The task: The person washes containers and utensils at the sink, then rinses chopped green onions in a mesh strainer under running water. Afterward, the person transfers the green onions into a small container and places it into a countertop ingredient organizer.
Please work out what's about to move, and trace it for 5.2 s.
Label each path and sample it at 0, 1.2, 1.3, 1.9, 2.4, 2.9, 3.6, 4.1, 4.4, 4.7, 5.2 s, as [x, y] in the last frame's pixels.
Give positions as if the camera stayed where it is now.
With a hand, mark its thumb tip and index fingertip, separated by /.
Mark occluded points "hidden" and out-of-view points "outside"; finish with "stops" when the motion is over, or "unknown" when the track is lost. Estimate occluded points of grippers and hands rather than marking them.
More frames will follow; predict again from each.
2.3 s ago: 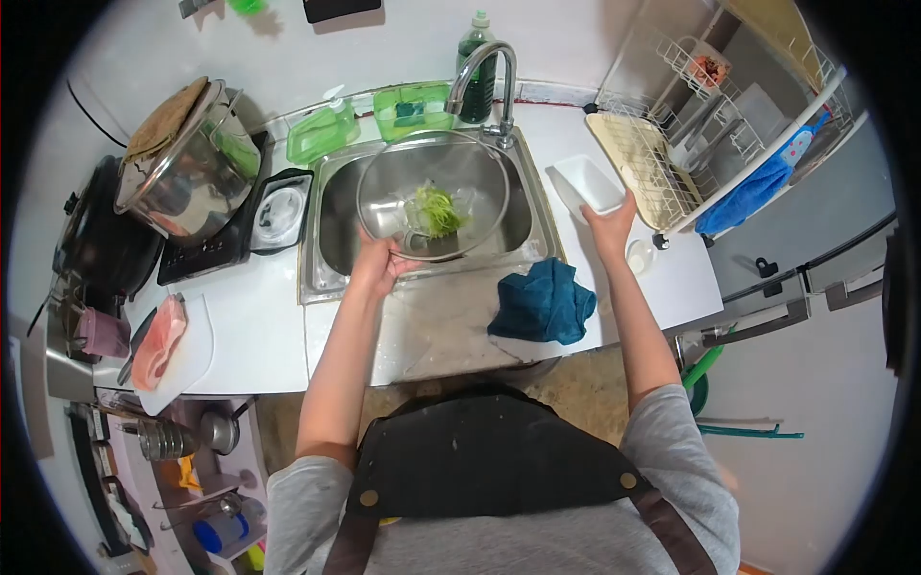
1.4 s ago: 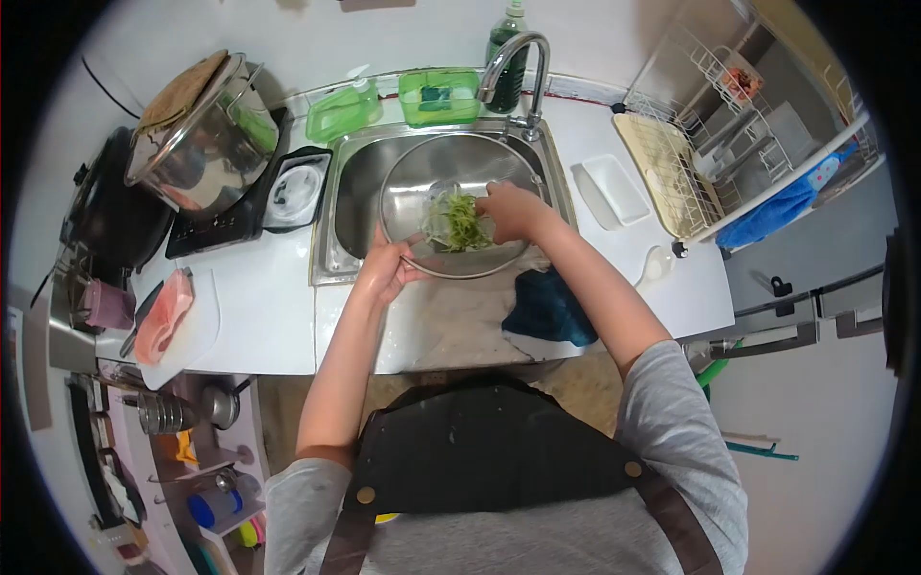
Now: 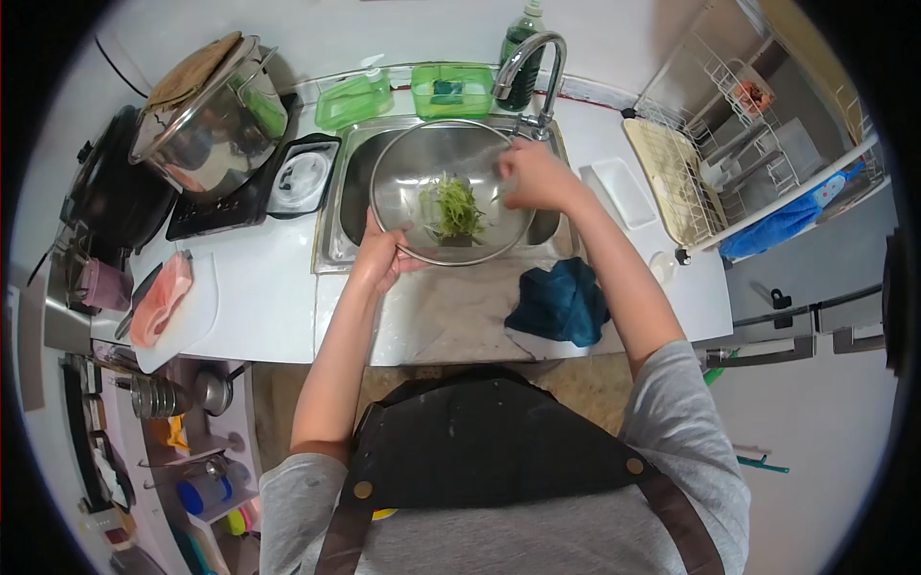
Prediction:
round metal mesh strainer: [452, 193] [463, 192] [464, 193] [446, 188] [458, 191] [452, 181] [416, 180] [459, 187] [446, 190] stops
bunch of sliced green onions: [455, 208] [460, 205] [463, 208] [447, 205] [431, 212] [459, 210] [417, 192] [458, 193] [456, 196] [458, 183] [463, 219]
small clear ice chunk: hidden [505, 225] [510, 202] [545, 161] hidden hidden hidden hidden hidden hidden hidden
large clear ice chunk: hidden [434, 198] [437, 201] [421, 199] [418, 204] [426, 159] hidden hidden hidden hidden hidden
left hand: [405, 242]/[387, 197] [415, 234]/[396, 185] [415, 240]/[399, 189] [399, 236]/[379, 192] [409, 238]/[387, 187] [404, 234]/[384, 188] [372, 242]/[356, 201] [414, 193]/[414, 156] [451, 207]/[448, 187] [449, 157]/[450, 144] [451, 218]/[458, 193]
right hand: [513, 196]/[514, 173] [503, 234]/[503, 214] [499, 224]/[505, 205] [529, 170]/[534, 162] [434, 215]/[427, 184] [425, 170]/[435, 137] [517, 182]/[531, 163] [509, 222]/[534, 181] [498, 228]/[531, 180] [495, 227]/[522, 183] [494, 234]/[521, 190]

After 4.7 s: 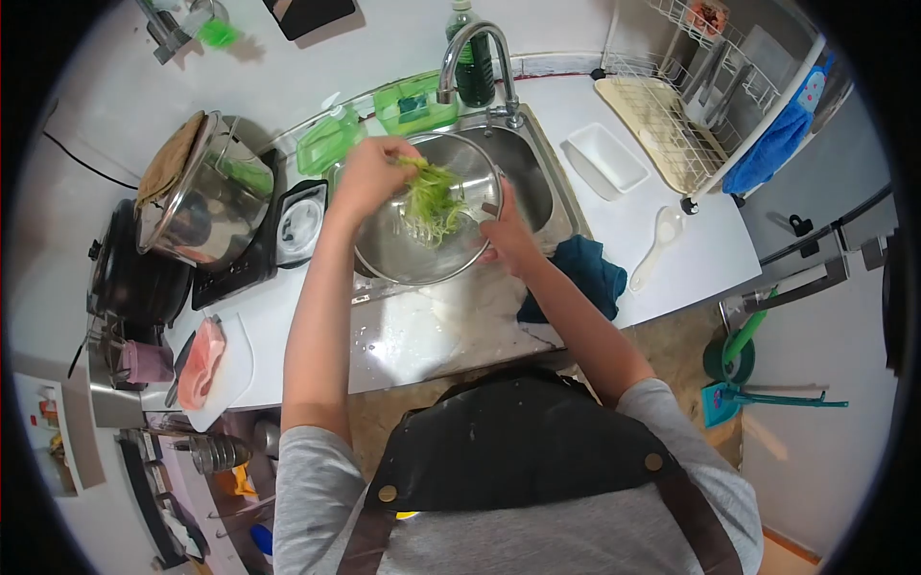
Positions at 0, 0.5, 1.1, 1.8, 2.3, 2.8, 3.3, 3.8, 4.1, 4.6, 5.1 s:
bunch of sliced green onions: [430, 197] [454, 227] [459, 214] [463, 219] [442, 226] [432, 221] [436, 224] [436, 215] [452, 216] [441, 228] [449, 220]
left hand: [413, 176]/[412, 162] [442, 229]/[443, 204] [459, 226]/[446, 200] [448, 238]/[454, 206] [421, 182]/[422, 168] [415, 191]/[413, 172] [411, 191]/[412, 179] [422, 190]/[428, 169] [435, 239]/[442, 236] [433, 197]/[437, 177] [415, 229]/[428, 210]

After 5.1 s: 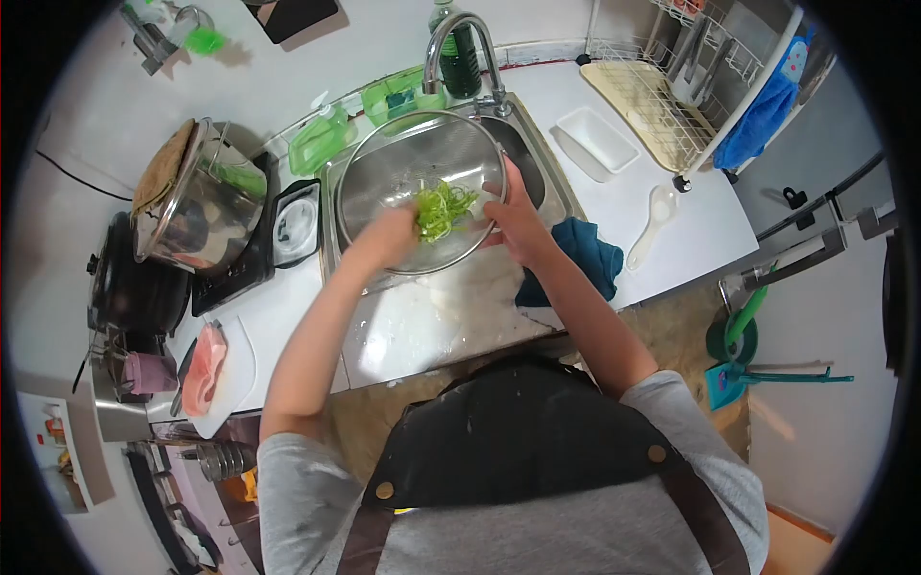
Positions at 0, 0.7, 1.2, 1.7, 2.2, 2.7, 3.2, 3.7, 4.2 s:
round metal mesh strainer: [422, 193] [417, 199] [426, 180] [433, 182] [440, 176] [429, 189] [440, 185] [421, 198] [422, 188]
bunch of sliced green onions: [442, 208] [433, 213] [427, 189] [443, 185] [450, 189] [445, 192] [441, 195] [447, 215] [439, 191]
left hand: [408, 219]/[420, 200] [434, 202]/[444, 191] [407, 227]/[425, 227] [412, 191]/[428, 175] [408, 218]/[425, 219] [421, 209]/[446, 196] [393, 197]/[412, 177] [420, 200]/[439, 182] [416, 219]/[446, 198]
right hand: [483, 213]/[500, 155] [479, 217]/[498, 164] [483, 208]/[507, 158] [492, 210]/[511, 161] [502, 207]/[521, 157] [490, 216]/[506, 164] [502, 213]/[519, 162] [489, 220]/[504, 164] [485, 213]/[501, 160]

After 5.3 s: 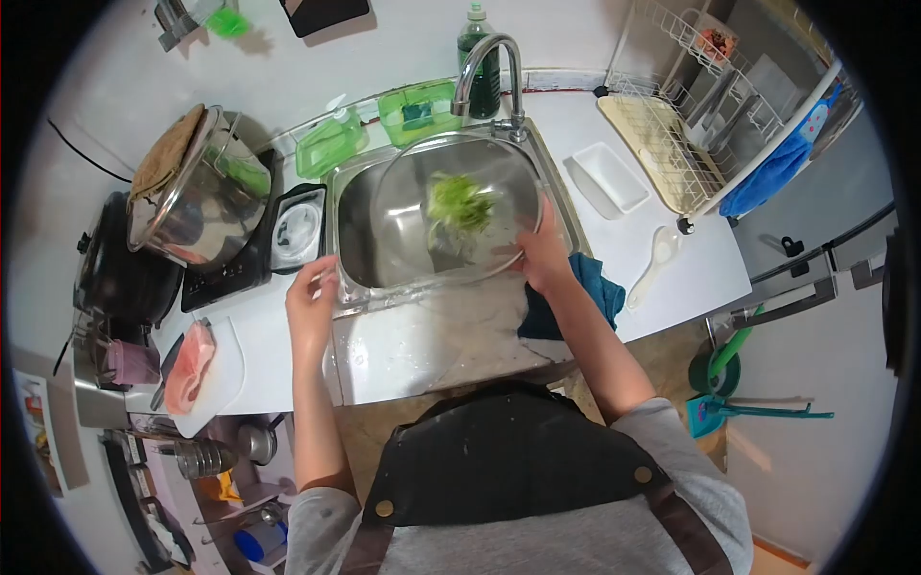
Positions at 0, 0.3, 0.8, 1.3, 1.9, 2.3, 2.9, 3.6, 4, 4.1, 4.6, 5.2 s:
round metal mesh strainer: [458, 207] [444, 211] [472, 208] [430, 206] [427, 209] [471, 234] [516, 250] [581, 227] [577, 225] [578, 221] [581, 211] [551, 211]
bunch of sliced green onions: [458, 203] [442, 209] [463, 213] [424, 222] [425, 219] [449, 228] [505, 245] [606, 213] [602, 223] [599, 219] [611, 171] [658, 161]
left hand: [335, 277]/[336, 260] [329, 295]/[331, 279] [357, 268]/[353, 248] [387, 271]/[356, 229] [378, 272]/[360, 224] [394, 281]/[382, 213] [439, 266]/[426, 210] [579, 246]/[558, 186] [572, 244]/[570, 209] [567, 235]/[564, 204] [578, 187]/[569, 162] [630, 173]/[632, 153]
right hand: [516, 241]/[536, 192] [509, 241]/[528, 193] [531, 248]/[552, 202] [527, 263]/[546, 225] [592, 282]/[596, 255] [588, 294]/[584, 268] [577, 308]/[591, 255] [629, 278]/[638, 221] [619, 266]/[619, 215] [621, 260]/[619, 215] [619, 245]/[611, 211] [587, 244]/[585, 218]

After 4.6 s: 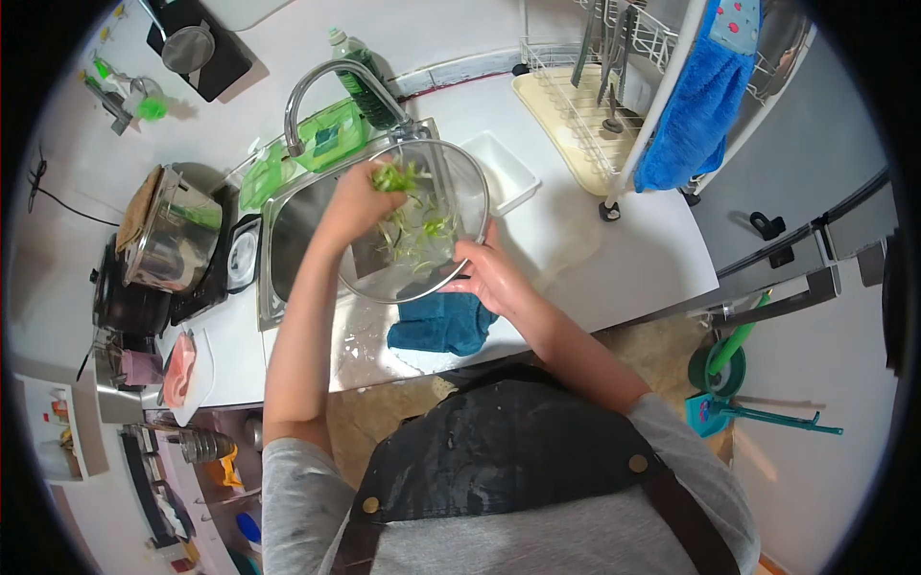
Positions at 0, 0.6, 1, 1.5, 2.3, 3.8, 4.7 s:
round metal mesh strainer: [410, 221] [391, 228] [397, 227] [386, 221] [497, 104] [479, 100] [506, 84]
bunch of sliced green onions: [394, 180] [507, 141] [491, 185] stops
left hand: [400, 198]/[397, 172] [503, 161]/[507, 136] [494, 167]/[490, 157] [413, 202]/[412, 197] [514, 137]/[497, 104] [503, 154]/[509, 135] [457, 166]/[434, 146]
right hand: [452, 252]/[468, 211] [433, 253]/[451, 221] [436, 255]/[456, 220] [430, 250]/[448, 198] [568, 143]/[568, 71] [565, 145]/[545, 84] [590, 140]/[588, 76]

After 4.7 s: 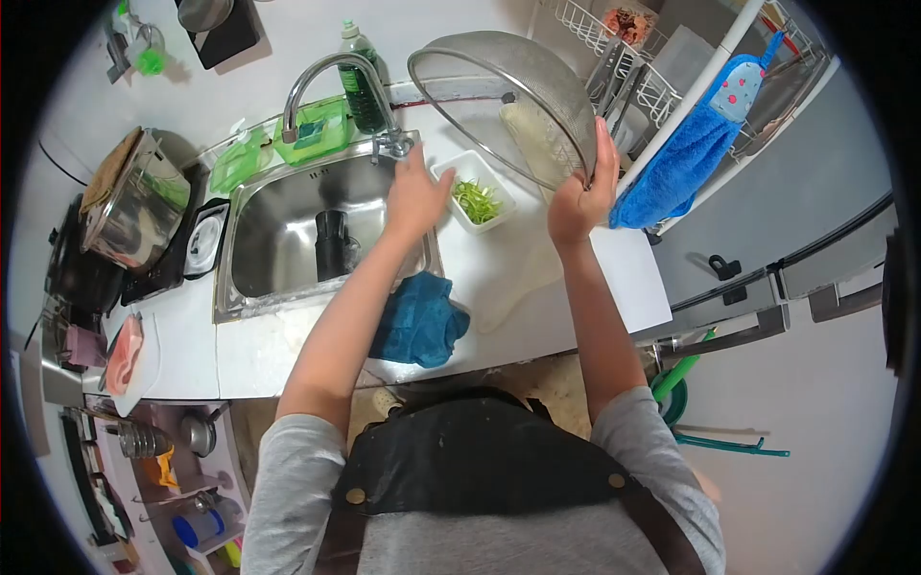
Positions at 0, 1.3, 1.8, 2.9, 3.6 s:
round metal mesh strainer: [505, 111] [351, 190] [351, 190] hidden hidden
bunch of sliced green onions: [475, 201] [175, 568] [116, 528] [70, 478] hidden
small white rectangular container: [473, 193] [171, 566] [114, 526] [70, 476] hidden
left hand: [445, 182]/[424, 158] [184, 570]/[169, 557] [125, 534]/[123, 532] [76, 495]/[69, 482] unknown
right hand: [582, 176]/[596, 120] [183, 371]/[180, 342] [138, 526]/[115, 503] [84, 481]/[72, 456] [72, 490]/[61, 475]

